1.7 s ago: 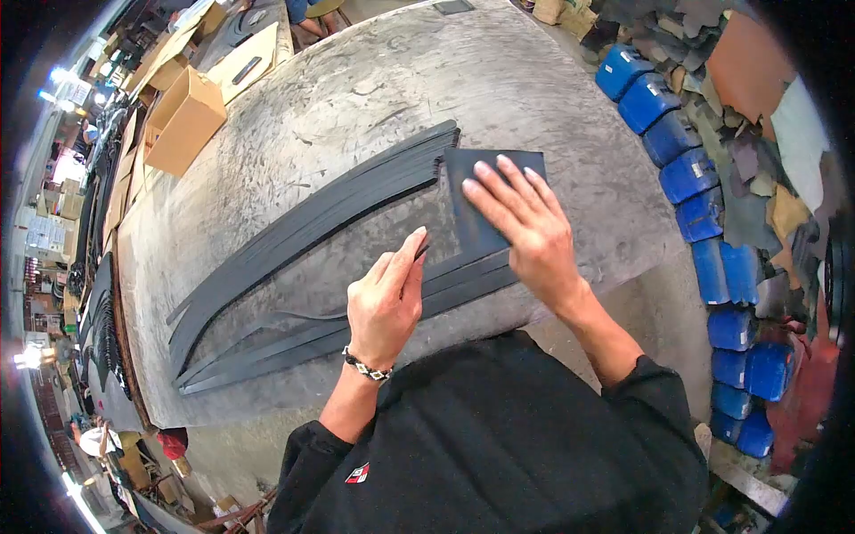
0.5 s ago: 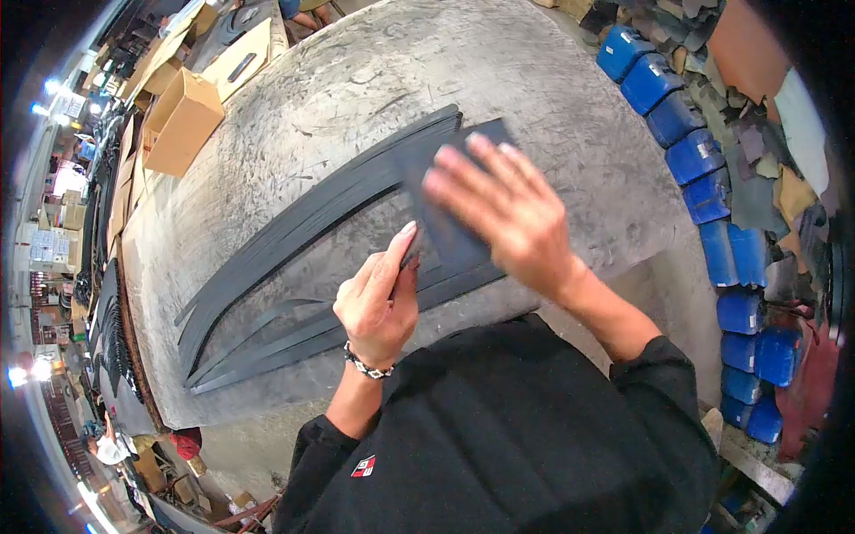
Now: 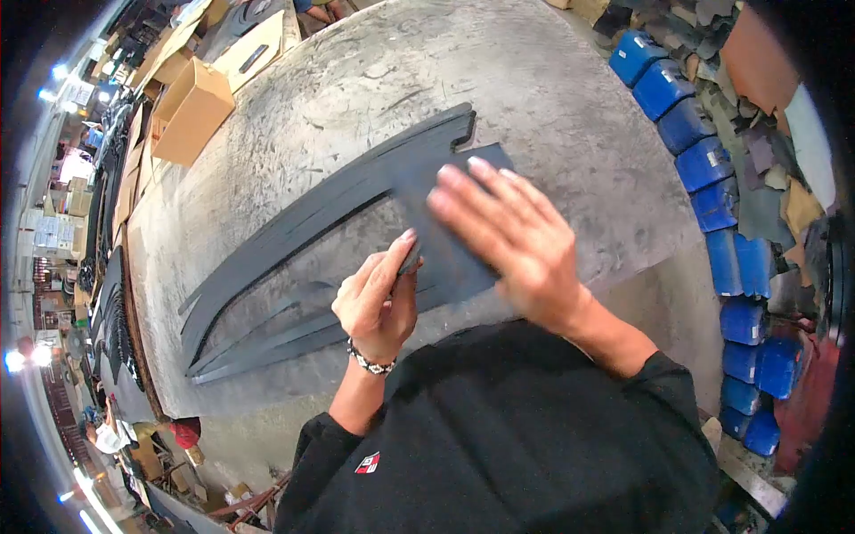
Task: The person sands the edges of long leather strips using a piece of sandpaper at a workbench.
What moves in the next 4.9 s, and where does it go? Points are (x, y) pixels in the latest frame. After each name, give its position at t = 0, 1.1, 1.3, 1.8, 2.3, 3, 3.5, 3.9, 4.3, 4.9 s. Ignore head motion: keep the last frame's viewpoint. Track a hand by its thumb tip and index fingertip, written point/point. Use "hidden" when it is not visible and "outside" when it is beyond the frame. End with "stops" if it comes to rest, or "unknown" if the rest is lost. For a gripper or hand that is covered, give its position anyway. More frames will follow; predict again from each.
sandpaper piece, red with a dark back: (457, 216) (501, 212) (467, 252) (548, 222) (570, 174) (546, 202) (550, 183) (550, 175) (547, 173) (528, 179)
long black leather strip: (315, 286) (261, 324) (274, 323) (315, 306) (356, 292) (363, 310) (366, 311) (366, 308) (357, 303) (358, 309)
left hand: (402, 255)/(404, 232) (344, 215)/(380, 177) (375, 217)/(399, 181) (449, 235)/(459, 188) (480, 248)/(487, 212) (478, 247)/(486, 217) (469, 247)/(479, 218) (468, 249)/(481, 216) (459, 257)/(473, 222) (453, 256)/(458, 232)
right hand: (486, 221)/(442, 179) (598, 184)/(508, 136) (553, 203)/(457, 170) (549, 218)/(525, 163) (564, 204)/(531, 173) (539, 227)/(505, 196) (540, 223)/(507, 195) (539, 210)/(508, 180) (540, 198)/(516, 166) (522, 219)/(486, 189)

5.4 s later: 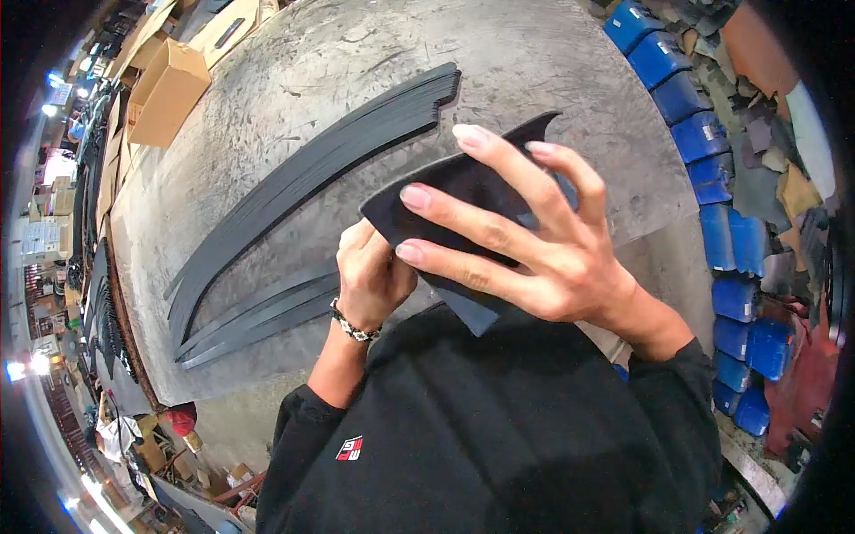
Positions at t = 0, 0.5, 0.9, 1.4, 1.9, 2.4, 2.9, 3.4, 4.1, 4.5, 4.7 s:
sandpaper piece, red with a dark back: (470, 220) (579, 168) (589, 179) (589, 179) (589, 179) (589, 179) (589, 179) (589, 179) (582, 166) (585, 171) (486, 186)
long black leather strip: (315, 271) (271, 295) (297, 289) (359, 271) (353, 287) (310, 309) stops
long black leather strip: hidden hidden hidden hidden hidden hidden (303, 209) (357, 233) (332, 273) (265, 300) (266, 308)
left hand: (414, 225)/(419, 195) (376, 201)/(413, 179) (401, 200)/(440, 184) (358, 251)/(354, 270) (340, 262)/(340, 276) (308, 286)/(287, 277) (347, 280)/(317, 264) (447, 202)/(458, 168) (452, 205)/(468, 168) (453, 209)/(459, 160) (447, 200)/(454, 155)
right hand: (479, 236)/(431, 214) (564, 182)/(577, 155) (397, 275)/(391, 260) (586, 198)/(574, 196) (582, 206)/(576, 208) (454, 152)/(456, 169) (434, 126)/(429, 138) (493, 172)/(490, 177) (583, 179)/(597, 164) (638, 187)/(583, 126) (551, 183)/(483, 151)

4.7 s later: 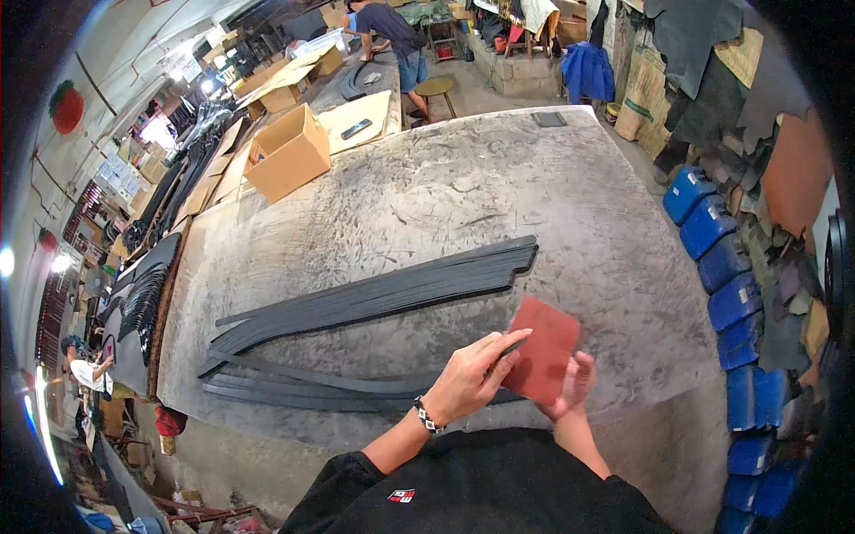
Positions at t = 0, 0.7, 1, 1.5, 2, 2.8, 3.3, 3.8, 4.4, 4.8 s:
sandpaper piece, red with a dark back: (540, 350) (538, 365) (556, 344) (579, 312) (545, 341) (517, 362) (593, 344) (577, 357) (534, 352) (464, 326)
long black leather strip: (367, 384) (400, 389) (406, 396) (410, 396) (407, 395) (405, 388) (343, 386) (328, 383) (290, 383) (318, 383)
left hand: (515, 355)/(527, 328) (499, 354)/(513, 329) (510, 349)/(523, 323) (512, 359)/(521, 342) (507, 359)/(518, 335) (486, 355)/(491, 335) (412, 339)/(435, 331) (385, 338)/(401, 326) (334, 321)/(304, 301) (385, 340)/(379, 308)
right hand: (584, 355)/(543, 324) (545, 371)/(521, 343) (566, 344)/(542, 324) (570, 331)/(549, 309) (550, 352)/(530, 327) (534, 356)/(510, 334) (600, 335)/(599, 325) (574, 352)/(581, 340) (539, 343)/(536, 339) (471, 346)/(447, 321)

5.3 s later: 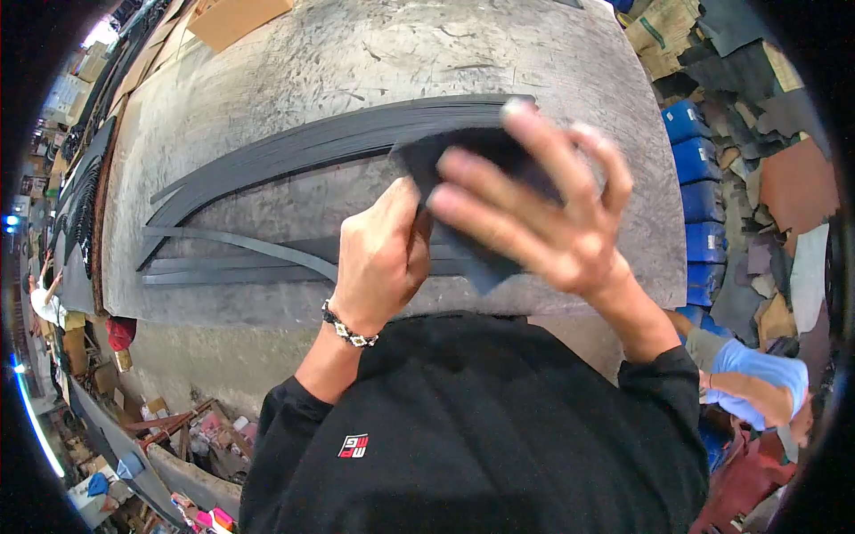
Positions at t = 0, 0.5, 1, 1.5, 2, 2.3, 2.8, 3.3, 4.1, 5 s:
sandpaper piece, red with a dark back: (478, 198) (527, 129) (481, 205) (531, 136) (478, 223) (467, 240) (521, 149) (464, 275) (573, 171) (490, 214)
long black leather strip: (294, 255) (298, 261) (302, 264) (295, 265) (303, 263) (300, 262) (298, 262) (300, 264) (288, 268) (308, 273)
left hand: (430, 204)/(437, 162) (436, 211)/(444, 163) (433, 207)/(442, 167) (428, 215)/(436, 173) (428, 216)/(441, 175) (421, 225)/(432, 181) (428, 231)/(431, 195) (423, 247)/(421, 214) (414, 225)/(433, 192) (450, 222)/(454, 164)
right hand: (497, 192)/(455, 166) (517, 162)/(478, 133) (496, 208)/(449, 181) (525, 165)/(489, 131) (494, 218)/(457, 193) (482, 232)/(442, 212) (510, 187)/(483, 151) (491, 263)/(448, 243) (570, 213)/(568, 181) (490, 224)/(458, 194)

